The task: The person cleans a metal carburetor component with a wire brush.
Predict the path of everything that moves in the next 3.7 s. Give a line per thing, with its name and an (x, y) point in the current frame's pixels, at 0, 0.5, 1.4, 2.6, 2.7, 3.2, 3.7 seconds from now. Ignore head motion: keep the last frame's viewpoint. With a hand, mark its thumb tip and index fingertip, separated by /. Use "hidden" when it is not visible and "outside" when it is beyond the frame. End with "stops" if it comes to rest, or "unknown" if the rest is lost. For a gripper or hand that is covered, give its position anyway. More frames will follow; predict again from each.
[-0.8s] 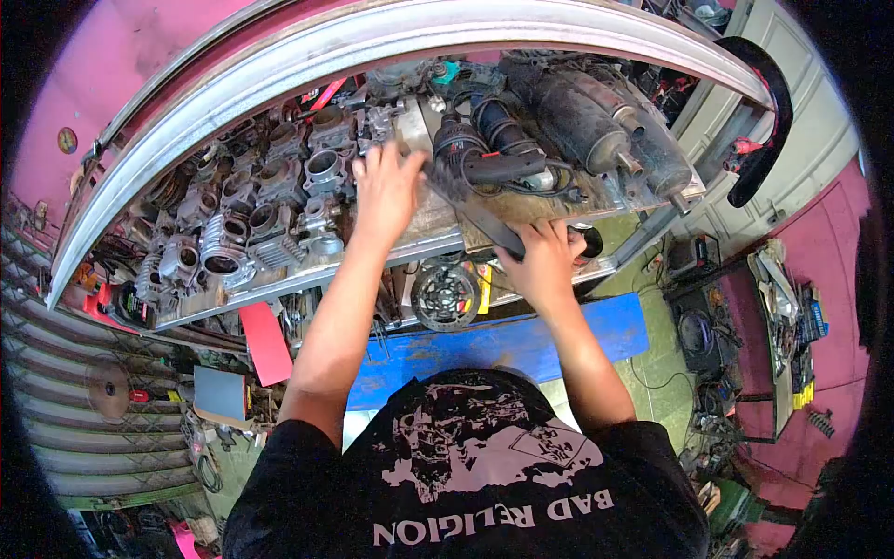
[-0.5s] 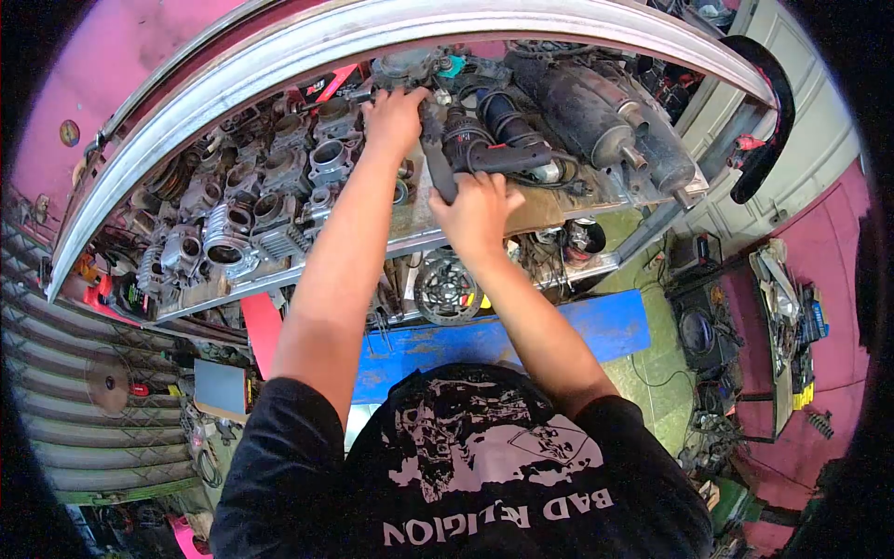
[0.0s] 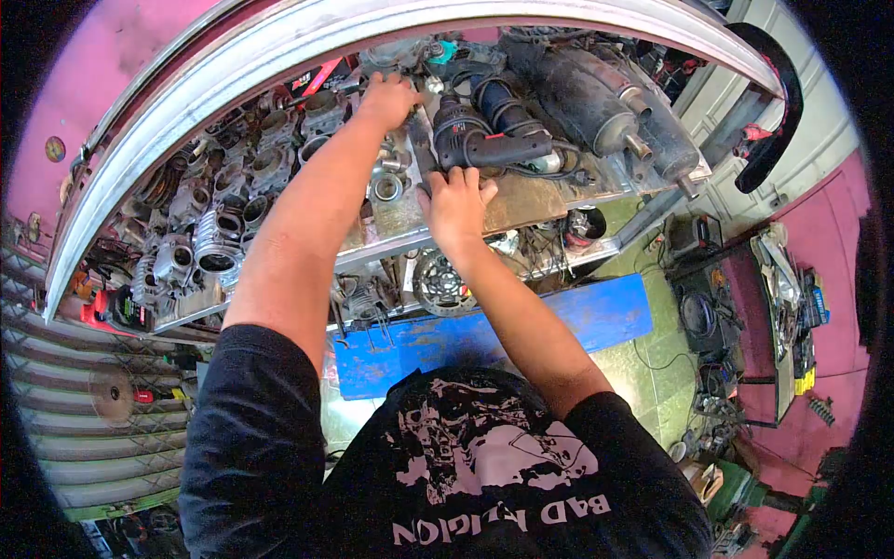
left hand: (399, 108)/(416, 103) (394, 117)/(404, 114) (381, 333)/(379, 320) (388, 215)/(361, 187) (390, 217)/(363, 186) (395, 223)/(363, 188) (386, 240)/(364, 208)
right hand: (422, 195)/(434, 179) (434, 198)/(429, 183) (444, 318)/(435, 302) (391, 207)/(389, 179) (392, 207)/(392, 185) (398, 208)/(396, 196) (406, 237)/(403, 222)

